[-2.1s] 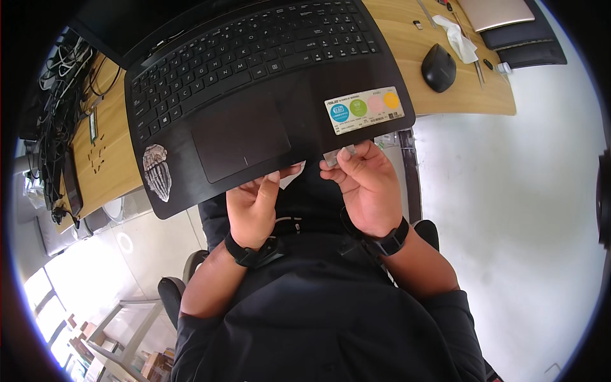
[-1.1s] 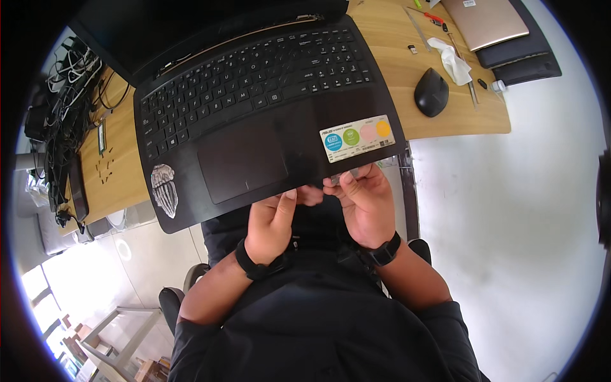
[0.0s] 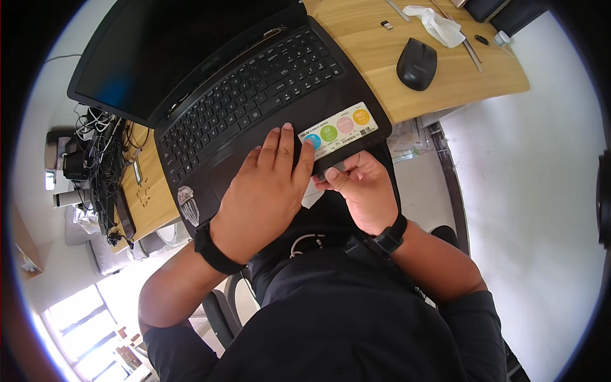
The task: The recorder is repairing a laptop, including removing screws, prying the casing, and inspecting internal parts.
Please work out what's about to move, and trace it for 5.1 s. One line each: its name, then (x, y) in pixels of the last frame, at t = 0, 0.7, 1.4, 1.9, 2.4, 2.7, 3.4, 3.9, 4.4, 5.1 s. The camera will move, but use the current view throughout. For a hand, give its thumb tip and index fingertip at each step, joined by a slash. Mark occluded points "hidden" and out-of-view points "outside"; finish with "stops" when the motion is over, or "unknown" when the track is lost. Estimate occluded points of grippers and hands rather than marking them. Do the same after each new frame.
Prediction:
black ASUS laptop: (243, 95) (245, 96) (249, 95) (245, 98) (247, 94) (250, 91) (254, 83) (256, 80) (246, 81) (223, 99)
small metal pry tool: (332, 171) (339, 170) (339, 167) (340, 166) (347, 162) (350, 160) (347, 159) (355, 155) (357, 157) (383, 147)
left hand: (285, 187)/(304, 140) (296, 187)/(296, 178) (292, 193)/(288, 194) (293, 176)/(312, 122) (296, 175)/(311, 120) (298, 167)/(308, 123) (310, 167)/(321, 114) (313, 170)/(317, 120) (311, 174)/(321, 127) (217, 220)/(187, 200)
right hand: (328, 171)/(333, 167) (345, 166)/(352, 163) (344, 162)/(346, 167) (344, 164)/(349, 163) (351, 160)/(357, 161) (356, 157)/(360, 158) (349, 159)/(355, 159) (351, 154)/(358, 153) (358, 155)/(365, 155) (374, 143)/(392, 102)

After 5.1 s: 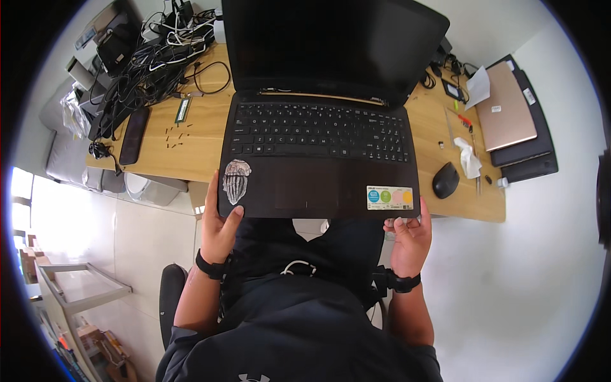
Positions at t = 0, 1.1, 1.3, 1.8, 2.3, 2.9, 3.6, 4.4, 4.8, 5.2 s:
black ASUS laptop: (320, 119) (319, 81) (335, 81) (384, 87) (413, 89) (388, 83) (398, 99) (387, 97) stops
small metal pry tool: (399, 222) hidden hidden (475, 98) (471, 97) (494, 136) (483, 168) (476, 172) stops
left hand: (239, 208)/(217, 171) (364, 119)/(384, 82) (380, 113)/(405, 87) (372, 97)/(391, 64) (395, 97)/(414, 71) (389, 110)/(404, 83) (353, 127)/(358, 88) (354, 140)/(355, 103) (353, 140)/(355, 104) (368, 147)/(367, 117)
right hand: (398, 216)/(418, 195) (482, 109)/(477, 102) (483, 106)/(473, 99) (480, 102)/(479, 103) (477, 99)/(481, 105) (501, 132)/(482, 134) (486, 170)/(483, 167) (473, 176)/(485, 171) stops

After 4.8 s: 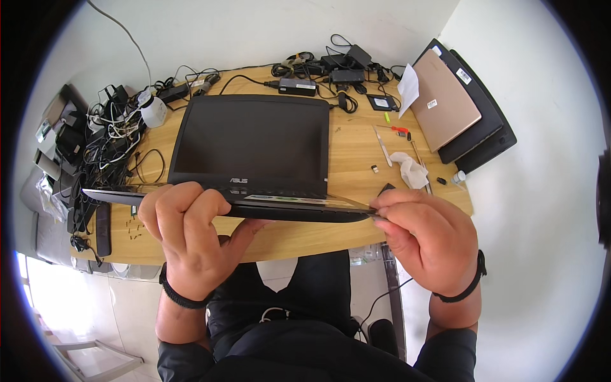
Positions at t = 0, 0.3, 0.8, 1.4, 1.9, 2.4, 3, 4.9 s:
black ASUS laptop: (252, 179) (255, 179) (256, 176) (264, 172) (283, 168) (288, 172) (291, 174) (284, 170)
small metal pry tool: (376, 216) (373, 218) (375, 207) (372, 213) (352, 202) (356, 207) (338, 201) (333, 201)
left hand: (252, 217)/(223, 201) (266, 219)/(237, 208) (296, 213)/(285, 208) (284, 209)/(284, 201) (277, 209)/(268, 199) (268, 209)/(249, 197) (273, 213)/(240, 194) (268, 212)/(244, 217)
right hand: (378, 223)/(389, 215) (374, 225)/(386, 218) (374, 215)/(386, 209) (369, 213)/(382, 211) (362, 206)/(367, 201) (358, 208)/(363, 200) (343, 200)/(347, 195) (338, 195)/(338, 197)

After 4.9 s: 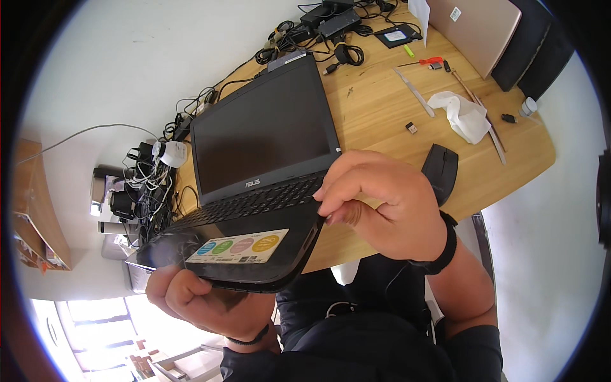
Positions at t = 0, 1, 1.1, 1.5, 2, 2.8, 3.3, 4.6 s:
black ASUS laptop: (256, 196) (241, 187) (240, 187) (248, 184) (253, 184) (247, 199) (236, 197) (193, 205)
small metal pry tool: (326, 218) (354, 205) (352, 202) (344, 199) (340, 193) hidden hidden hidden
left hand: (261, 244)/(204, 278) (276, 250)/(227, 283) (276, 248)/(224, 281) (270, 248)/(212, 281) (265, 243)/(205, 276) (236, 251)/(185, 250) (195, 247)/(160, 253) (185, 253)/(161, 268)
right hand: (336, 204)/(327, 212) (358, 204)/(358, 200) (358, 201)/(354, 196) (350, 197)/(345, 194) (346, 190)/(343, 185) (386, 184)/(384, 174) (398, 181)/(397, 171) (282, 272)/(314, 239)

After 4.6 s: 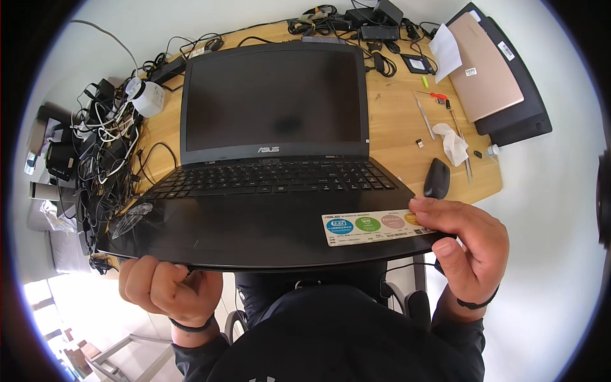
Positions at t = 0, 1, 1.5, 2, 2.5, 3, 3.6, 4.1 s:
black ASUS laptop: (272, 170) (278, 161) (245, 168) (253, 182) (257, 164) (264, 155) (259, 151) (247, 160)
left hand: (201, 236)/(175, 262) (198, 239)/(178, 265) (226, 259)/(216, 259) (282, 270)/(271, 255) (179, 236)/(141, 211) (162, 219)/(134, 188) (143, 196)/(101, 185) (165, 195)/(101, 177)
right hand: (425, 242)/(426, 219) (423, 238)/(428, 212) (446, 224)/(436, 207) (496, 179)/(473, 165) (510, 147)/(483, 144) (501, 97)/(485, 113) (474, 67)/(460, 88) (469, 69)/(452, 89)

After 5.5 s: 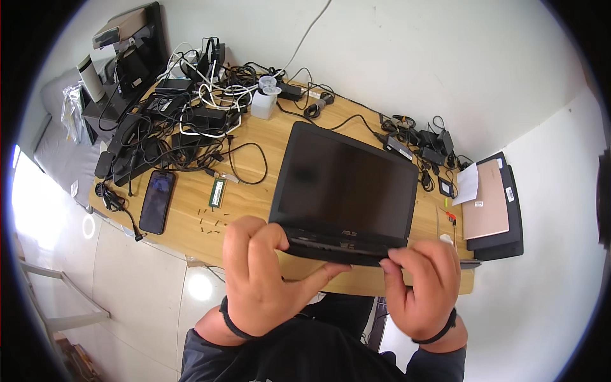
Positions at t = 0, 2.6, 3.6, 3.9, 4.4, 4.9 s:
black ASUS laptop: (344, 220) (322, 214) (357, 215) (373, 215) (417, 227) (448, 235)
left hand: (336, 262)/(286, 240) (323, 232)/(284, 215) (322, 205)/(282, 182) (291, 200)/(253, 175) (390, 237)/(382, 204) (437, 248)/(458, 220)
right hand: (388, 263)/(395, 251) (380, 220)/(411, 222) (439, 236)/(427, 204) (508, 261)/(500, 247) (401, 268)/(408, 265) (407, 272)/(411, 270)

